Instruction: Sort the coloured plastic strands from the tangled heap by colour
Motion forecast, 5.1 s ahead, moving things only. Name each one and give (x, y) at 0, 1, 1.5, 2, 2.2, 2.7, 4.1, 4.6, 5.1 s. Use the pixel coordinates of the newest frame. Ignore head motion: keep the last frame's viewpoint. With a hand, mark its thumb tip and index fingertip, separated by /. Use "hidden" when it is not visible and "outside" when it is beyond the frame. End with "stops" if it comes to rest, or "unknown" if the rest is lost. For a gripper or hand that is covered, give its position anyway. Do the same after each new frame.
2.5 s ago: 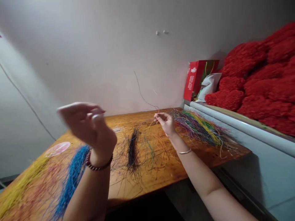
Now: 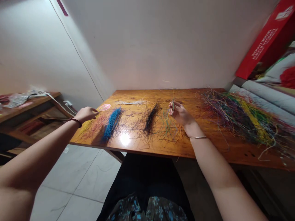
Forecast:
small bunch of mixed-colour strands: (172, 109) (162, 116) (167, 113) (175, 109) (175, 109) (172, 111) (162, 118) (161, 119) (160, 121)
blue plastic strand: hidden (148, 92) (107, 85) (111, 117) (116, 119) hidden hidden hidden hidden
yellow plastic strand: hidden hidden hidden hidden hidden hidden (153, 98) (88, 67) (82, 110)
left hand: (106, 113)/(100, 115) (150, 90)/(152, 95) (110, 91)/(108, 93) (116, 117)/(111, 119) (123, 118)/(117, 120) (128, 115)/(124, 119) (154, 98)/(155, 100) (89, 64)/(92, 69) (85, 109)/(81, 110)
right hand: (172, 105)/(170, 105) (160, 115)/(159, 115) (167, 109)/(166, 109) (174, 105)/(173, 105) (174, 106)/(173, 106) (171, 107)/(170, 107) (159, 118)/(160, 120) stops

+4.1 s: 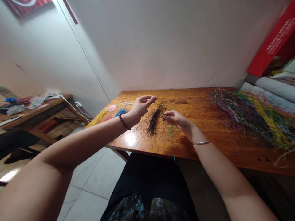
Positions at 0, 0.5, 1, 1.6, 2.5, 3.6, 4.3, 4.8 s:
small bunch of mixed-colour strands: (165, 118) (164, 120) (164, 121) (162, 121) (163, 120) (160, 122) (160, 122) (162, 124)
yellow plastic strand: (156, 98) (94, 70) (90, 110) (97, 116) hidden hidden hidden hidden
thin reddish plastic strand: hidden hidden hidden hidden hidden (168, 87) (167, 103) (119, 66)
left hand: (156, 98)/(158, 100) (95, 67)/(98, 71) (93, 110)/(89, 110) (100, 115)/(97, 116) (155, 101)/(155, 103) (166, 99)/(165, 102) (165, 106)/(165, 107) (129, 75)/(131, 77)
right hand: (162, 119)/(163, 120) (162, 119)/(162, 119) (162, 118)/(163, 119) (160, 119)/(161, 121) (159, 120)/(160, 121) (158, 123)/(159, 124) (158, 123)/(160, 125) (159, 125)/(160, 127)

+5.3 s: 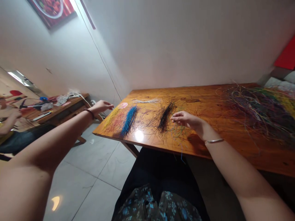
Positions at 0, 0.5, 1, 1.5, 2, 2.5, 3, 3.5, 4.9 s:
small bunch of mixed-colour strands: (173, 120) (173, 120) (173, 118) (170, 118) (173, 116) (196, 106) (194, 103) (187, 105) (189, 104)
thin reddish plastic strand: (112, 107) (115, 117) hidden hidden hidden hidden hidden hidden hidden
green plastic strand: hidden hidden hidden (165, 117) (161, 118) (163, 118) (181, 114) (184, 121) (184, 121)
left hand: (118, 106)/(113, 109) (119, 116)/(115, 119) (140, 107)/(140, 110) (167, 114)/(166, 119) (163, 116)/(160, 120) (164, 108)/(164, 111) (183, 105)/(181, 109) (187, 108)/(183, 113) (129, 113)/(126, 114)
right hand: (172, 121)/(172, 121) (172, 120)/(172, 121) (171, 118)/(170, 118) (169, 119)/(169, 120) (172, 117)/(172, 117) (194, 101)/(193, 104) (192, 100)/(190, 103) (187, 103)/(185, 105) (188, 102)/(187, 103)

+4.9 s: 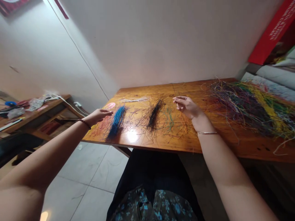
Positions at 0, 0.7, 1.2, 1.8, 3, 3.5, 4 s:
small bunch of mixed-colour strands: (175, 101) (173, 100) (180, 98) (183, 97) (196, 93) (197, 85) (191, 92)
left hand: (116, 114)/(113, 115) (171, 105)/(167, 110) (168, 130)/(168, 133) (129, 125)/(127, 126) (162, 97)/(162, 98) (169, 89)/(168, 89) (185, 94)/(184, 103)
right hand: (174, 99)/(174, 100) (173, 99)/(173, 100) (178, 96)/(177, 97) (184, 94)/(182, 93) (195, 86)/(190, 89) (192, 88)/(190, 90) (189, 91)/(187, 91)

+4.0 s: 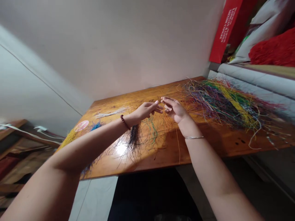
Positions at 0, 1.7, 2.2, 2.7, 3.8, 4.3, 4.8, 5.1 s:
small bunch of mixed-colour strands: (163, 104) (160, 118) (165, 124) (168, 129) hidden hidden hidden hidden
left hand: (160, 103)/(163, 112) (118, 117)/(119, 117) (133, 132)/(134, 134) (149, 121)/(149, 123) (185, 185)/(190, 190) stops
right hand: (163, 99)/(163, 99) (159, 112)/(160, 114) unknown

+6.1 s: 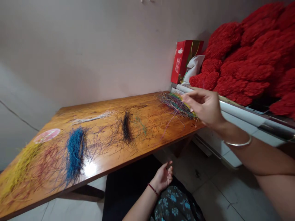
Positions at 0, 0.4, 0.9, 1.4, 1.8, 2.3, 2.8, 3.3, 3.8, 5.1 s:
purple plastic strand: (173, 117) (137, 150) (126, 164) (131, 163) (130, 166) (88, 155) (96, 142) hidden hidden hidden
red plastic strand: hidden hidden hidden hidden hidden hidden hidden (137, 157) (132, 164) (55, 158)
pale yellow plastic strand: (182, 96) (129, 120) (136, 136) (132, 137) (130, 136) (138, 136) (141, 136) (136, 141) (129, 140) (141, 132)
left hand: (169, 162)/(171, 163) (141, 161)/(138, 151) (106, 171)/(109, 168) (124, 168)/(123, 165) (123, 171)/(126, 169) (84, 153)/(87, 155) (97, 140)/(96, 146) (132, 152)/(132, 148) (127, 168)/(129, 165) (62, 153)/(54, 159)
right hand: (182, 97)/(181, 99) (141, 146)/(140, 148) (141, 152)/(140, 154) (137, 156)/(136, 158) (135, 158)/(134, 162) (143, 152)/(142, 154) (144, 152)/(143, 153) (141, 155)/(140, 156) (138, 162)/(137, 164) (148, 155)/(147, 157)

